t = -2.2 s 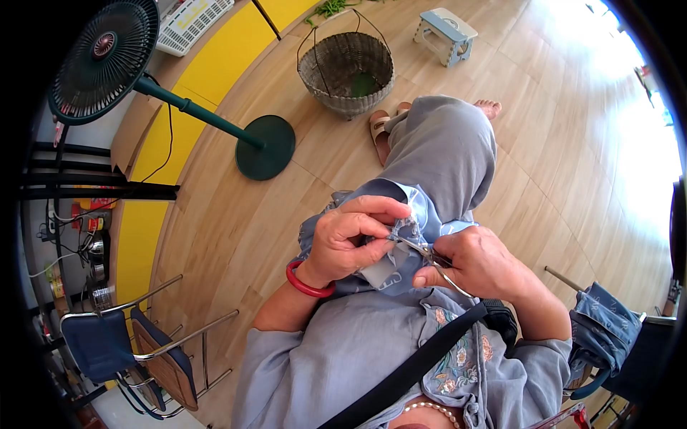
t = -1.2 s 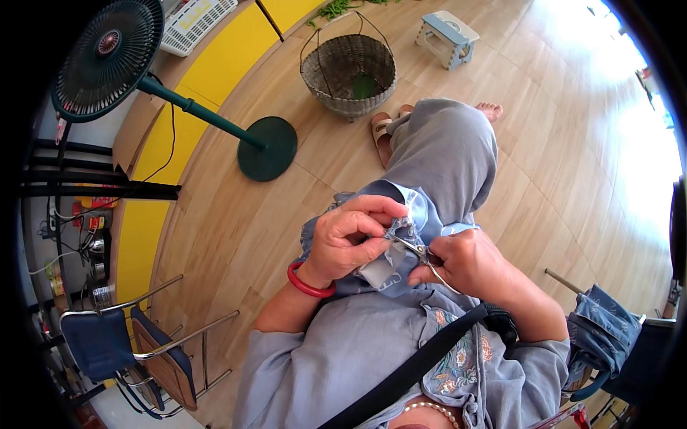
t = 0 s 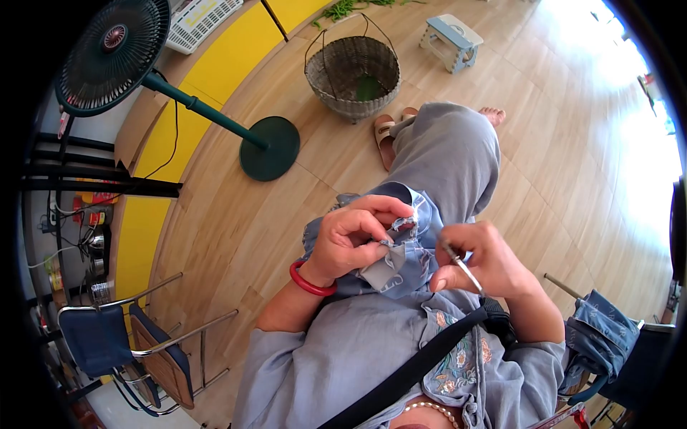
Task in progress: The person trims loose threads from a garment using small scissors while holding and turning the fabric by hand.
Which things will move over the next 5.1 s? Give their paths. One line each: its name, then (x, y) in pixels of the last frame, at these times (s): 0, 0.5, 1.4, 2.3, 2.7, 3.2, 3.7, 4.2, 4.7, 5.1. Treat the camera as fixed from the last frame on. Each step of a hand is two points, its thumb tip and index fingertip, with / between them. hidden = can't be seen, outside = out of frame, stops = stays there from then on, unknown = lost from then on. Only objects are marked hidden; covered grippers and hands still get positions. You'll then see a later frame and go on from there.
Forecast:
small metal scissors: (457, 261) (474, 190) (491, 172) (508, 175) (501, 169) (501, 165) (497, 159) (435, 221) (452, 229) (455, 212)
light blue garment with white lettering: (395, 255) (409, 251) (427, 250) (424, 243) (434, 243) (438, 243) (426, 242) (398, 255) (393, 251) (401, 250)
left hand: (385, 247)/(388, 243) (392, 237)/(402, 214) (439, 197)/(434, 195) (451, 177)/(446, 179) (441, 217)/(426, 187) (424, 235)/(422, 218) (419, 208)/(421, 205) (382, 227)/(396, 218) (375, 198)/(391, 206) (379, 208)/(365, 190)
right hand: (422, 286)/(452, 260) (439, 209)/(455, 203) (453, 189)/(468, 186) (476, 182)/(489, 183) (468, 183)/(482, 184) (468, 184)/(480, 180) (453, 174)/(467, 177) (408, 243)/(422, 234) (422, 256)/(437, 243) (427, 236)/(435, 226)

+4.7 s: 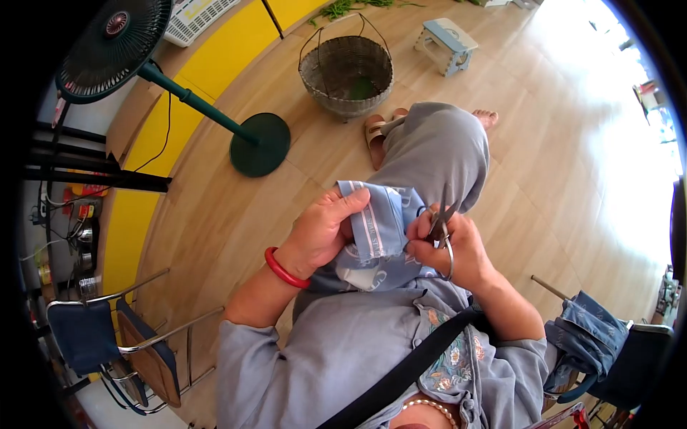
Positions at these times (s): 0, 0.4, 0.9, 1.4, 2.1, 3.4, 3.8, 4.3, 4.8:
small metal scissors: (441, 223) (445, 207) (443, 208) (442, 210) (448, 188) (472, 186) (471, 188) (468, 202) (470, 194)
light blue garment with white lettering: (382, 245) (390, 243) (407, 251) (404, 252) (409, 248) (444, 205) stops
left hand: (365, 191)/(381, 200) (370, 201)/(357, 182) (398, 234)/(404, 224) (397, 235)/(397, 231) (405, 214)/(407, 213) (450, 156)/(451, 158) (448, 158)/(449, 158) (448, 166)/(450, 160) (445, 160)/(449, 162)
right hand: (411, 250)/(426, 237) (417, 230)/(424, 220) (419, 233)/(429, 223) (417, 233)/(425, 225) (423, 212)/(430, 207) (482, 188)/(475, 236) (472, 191)/(473, 234) (456, 208)/(475, 234) (466, 197)/(466, 232)

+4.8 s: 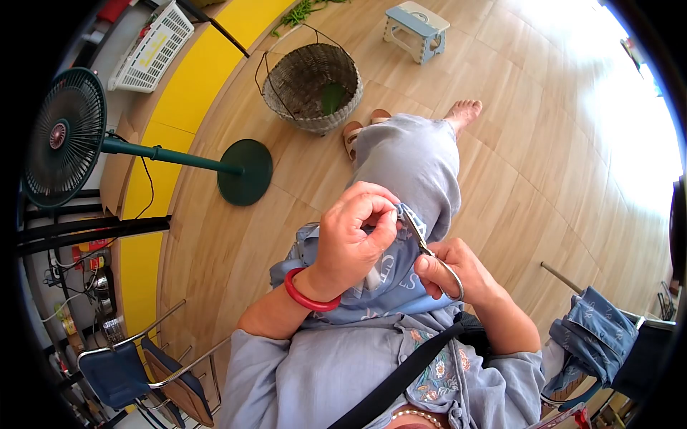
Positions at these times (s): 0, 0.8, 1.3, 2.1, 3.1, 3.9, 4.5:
small metal scissors: (423, 247) (422, 248) (422, 245) (445, 191) (447, 186) (445, 189) (449, 192)
right hand: (412, 259)/(425, 285) (409, 260)/(426, 286) (405, 261)/(425, 276) (412, 214)/(425, 209) (411, 217)/(424, 212) (407, 220)/(428, 217) (417, 212)/(429, 218)

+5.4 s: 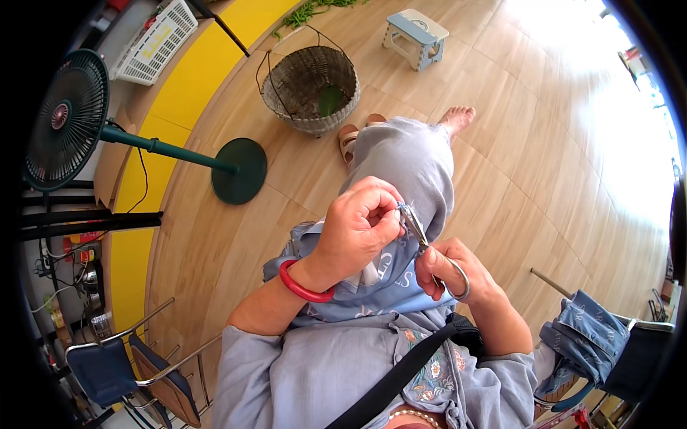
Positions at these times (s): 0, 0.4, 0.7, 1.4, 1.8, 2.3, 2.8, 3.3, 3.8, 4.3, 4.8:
small metal scissors: (422, 242) (423, 245) (423, 246) (422, 245) (455, 200) (441, 193) (446, 191) (445, 192) (443, 199) (453, 193) (445, 204)
left hand: (394, 212)/(395, 218) (394, 214)/(394, 220) (394, 216)/(394, 219) (393, 221)/(395, 220) (392, 220)/(394, 222) (392, 223)/(394, 221) (390, 223)/(389, 227) (383, 223)/(385, 228) (390, 230)/(390, 234) (366, 242)/(366, 220) (340, 223)/(353, 212)
right hand: (424, 248)/(433, 286) (425, 251)/(432, 288) (427, 251)/(433, 288) (417, 255)/(425, 285) (416, 224)/(432, 213) (413, 217)/(422, 211) (413, 214)/(422, 212) (414, 212)/(423, 209) (409, 223)/(423, 224) (419, 219)/(435, 221) (408, 230)/(423, 226)

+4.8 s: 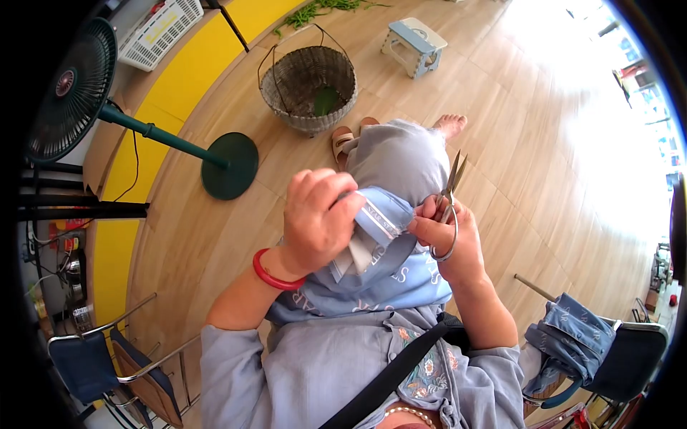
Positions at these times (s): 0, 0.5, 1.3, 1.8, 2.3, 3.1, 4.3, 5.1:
small metal scissors: (448, 197) (425, 212) (436, 203) (408, 241) (406, 242) (439, 230) (426, 205) (400, 268)
light blue garment with white lettering: (376, 264) (364, 276) (372, 263) (364, 267) (364, 268) (370, 269) (354, 284) (350, 291)
left hand: (346, 212)/(362, 200) (387, 242)/(371, 229) (381, 203)/(380, 200) (381, 207)/(382, 201) (381, 207)/(382, 201) (384, 213)/(382, 208) (375, 228)/(375, 229) (371, 229)/(368, 230)
right hand: (412, 221)/(426, 218) (388, 231)/(403, 231) (417, 212)/(407, 233) (415, 247)/(411, 282) (407, 245)/(407, 281) (411, 229)/(415, 252) (386, 231)/(405, 224) (404, 276)/(404, 304)

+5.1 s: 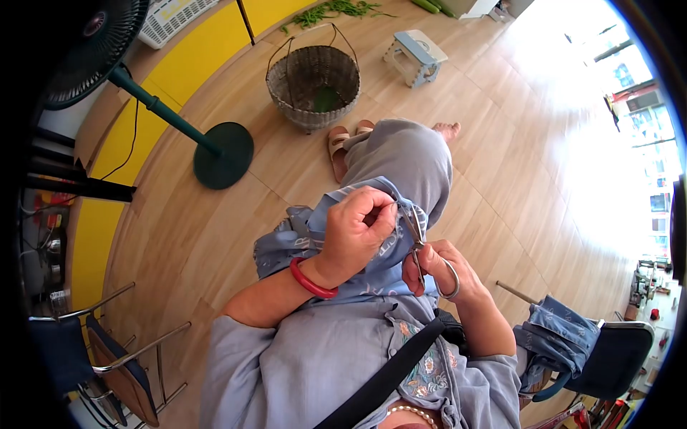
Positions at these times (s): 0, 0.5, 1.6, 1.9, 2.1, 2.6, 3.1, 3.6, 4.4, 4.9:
small metal scissors: (419, 242) (415, 239) (427, 228) (435, 210) (433, 210) (460, 210) (463, 191) (468, 196) (435, 194) (442, 193)
light blue garment with white lettering: (367, 266) (365, 266) (393, 262) (411, 266) (410, 267) (393, 264) (356, 259) (361, 252) (371, 255) (377, 250)
left hand: (391, 207)/(389, 207) (391, 206)/(389, 207) (388, 211)/(386, 217) (401, 220)/(396, 225) (400, 223)/(395, 227) (364, 202)/(364, 195) (339, 212)/(345, 192) (339, 136)/(350, 117) (379, 213)/(377, 210) (372, 210)/(378, 210)
right hand: (428, 246)/(417, 282) (415, 245)/(413, 278) (406, 233)/(428, 224) (418, 223)/(432, 208) (414, 224)/(423, 215) (431, 213)/(435, 210) (429, 213)/(440, 206) (427, 211)/(439, 210) (400, 212)/(407, 212) (406, 210)/(420, 210)

